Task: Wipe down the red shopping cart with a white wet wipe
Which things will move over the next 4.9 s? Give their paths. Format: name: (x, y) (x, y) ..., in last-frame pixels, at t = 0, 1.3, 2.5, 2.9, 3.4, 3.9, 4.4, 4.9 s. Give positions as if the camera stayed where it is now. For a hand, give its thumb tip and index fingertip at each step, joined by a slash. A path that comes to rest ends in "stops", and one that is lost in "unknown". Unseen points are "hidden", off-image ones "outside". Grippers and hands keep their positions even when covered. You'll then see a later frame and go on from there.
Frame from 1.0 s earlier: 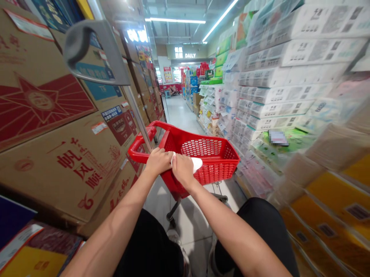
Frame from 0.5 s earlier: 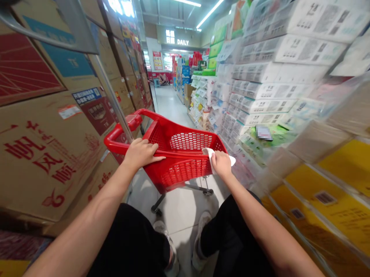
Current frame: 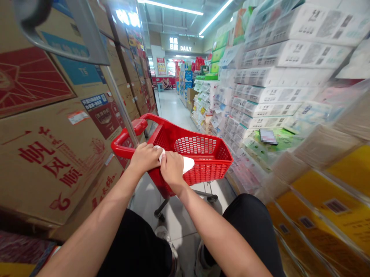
white wet wipe: (186, 163) (219, 163) (204, 163) (189, 161) (221, 162) (194, 163) (223, 165) (190, 162)
left hand: (163, 156)/(158, 156) (165, 160)/(153, 157) (175, 160)/(163, 154) (175, 158)/(164, 155) (172, 158)/(162, 154) (172, 158)/(162, 154) (165, 159)/(155, 155) (168, 155)/(163, 155)
right hand: (165, 156)/(164, 158) (208, 159)/(209, 162) (191, 159)/(193, 158) (178, 158)/(179, 156) (212, 158)/(214, 159) (174, 155)/(175, 157) (216, 158)/(217, 162) (170, 155)/(169, 156)

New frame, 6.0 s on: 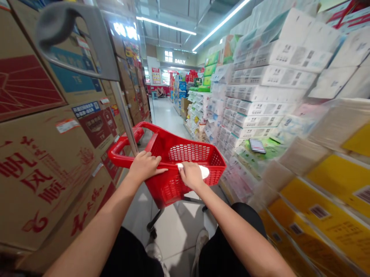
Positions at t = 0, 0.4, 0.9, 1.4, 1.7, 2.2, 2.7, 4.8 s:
white wet wipe: (199, 171) (194, 170) (223, 169) (191, 168) (207, 170) (197, 170) (213, 170) (186, 192)
right hand: (182, 168)/(182, 169) (184, 167)/(186, 167) (211, 168)/(212, 169) (171, 168)/(172, 167) (194, 169)/(196, 169) (178, 168)/(182, 167) (202, 166)/(203, 170) (171, 188)/(176, 189)

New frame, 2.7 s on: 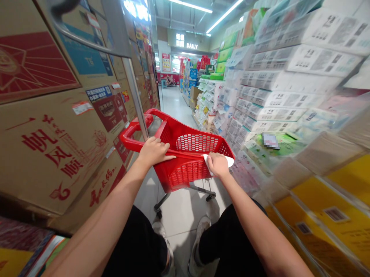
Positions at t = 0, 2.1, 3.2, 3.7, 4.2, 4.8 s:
red shopping cart: (179, 153) (183, 148) hidden (182, 146) (182, 144) (181, 143)
white wet wipe: (220, 162) (192, 180) (187, 179) (195, 177) (183, 179) (186, 174)
right hand: (209, 156)/(209, 160) (177, 175)/(181, 176) (170, 179)/(176, 177) (186, 178)/(190, 176) (175, 178)/(180, 176) (168, 176)/(173, 174)

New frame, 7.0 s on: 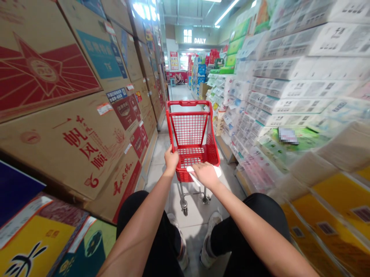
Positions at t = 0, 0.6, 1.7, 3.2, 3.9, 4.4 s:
white wet wipe: (205, 171) (194, 178) (195, 177) (203, 174) (209, 163) (206, 165)
right hand: (190, 172)/(195, 170) (187, 173)/(192, 172) (181, 176)/(186, 174) (181, 174)/(184, 175) (200, 167)/(201, 168) (205, 158)/(206, 160)

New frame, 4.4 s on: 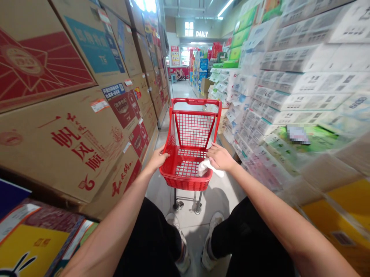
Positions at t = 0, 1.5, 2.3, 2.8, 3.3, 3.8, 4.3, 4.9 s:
red shopping cart: (191, 146) (213, 149) (214, 148) (212, 150) (214, 148) (215, 148) (217, 148) (213, 148)
white wet wipe: (209, 167) (225, 162) (215, 164) (237, 153) (211, 165) (243, 149) (208, 168) (231, 154)
left hand: (169, 155)/(170, 143) (187, 183)/(184, 182) (188, 177)/(185, 178) (186, 176)/(180, 177) (188, 176)/(183, 177) (188, 176)/(182, 178) (186, 174)/(182, 177) (190, 174)/(184, 175)
right hand: (208, 160)/(209, 162) (203, 165)/(207, 167) (194, 167)/(197, 169) (223, 150)/(225, 154) (190, 167)/(192, 170) (229, 145)/(232, 149) (185, 169)/(188, 172) (213, 152)/(215, 157)

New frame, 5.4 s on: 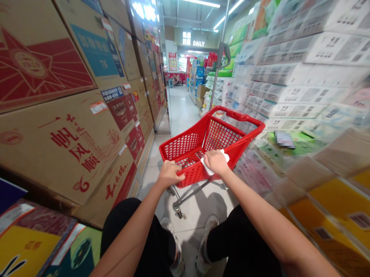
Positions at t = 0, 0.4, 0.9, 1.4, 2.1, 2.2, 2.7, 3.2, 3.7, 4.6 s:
red shopping cart: (206, 149) (208, 148) (206, 148) (201, 152) (203, 151) (202, 151) (199, 152) (198, 150) (193, 152) (194, 152)
white wet wipe: (214, 162) (210, 162) (223, 154) (217, 158) (207, 161) (205, 161) (235, 154) (212, 158) (235, 150) (239, 151)
left hand: (183, 175)/(178, 176) (183, 173)/(178, 174) (170, 167)/(172, 164) (182, 161)/(175, 161) (186, 163)/(181, 163) (185, 162)/(180, 163) (182, 162)/(175, 161) (179, 161)/(173, 160) stops
right hand: (203, 157)/(205, 160) (191, 162)/(193, 166) (208, 152)/(211, 154) (200, 155)/(205, 157) (189, 158)/(192, 161) (186, 159)/(189, 161) (214, 150)/(216, 153) (193, 154)/(196, 157) (213, 147)/(215, 150) (215, 147)/(218, 150)

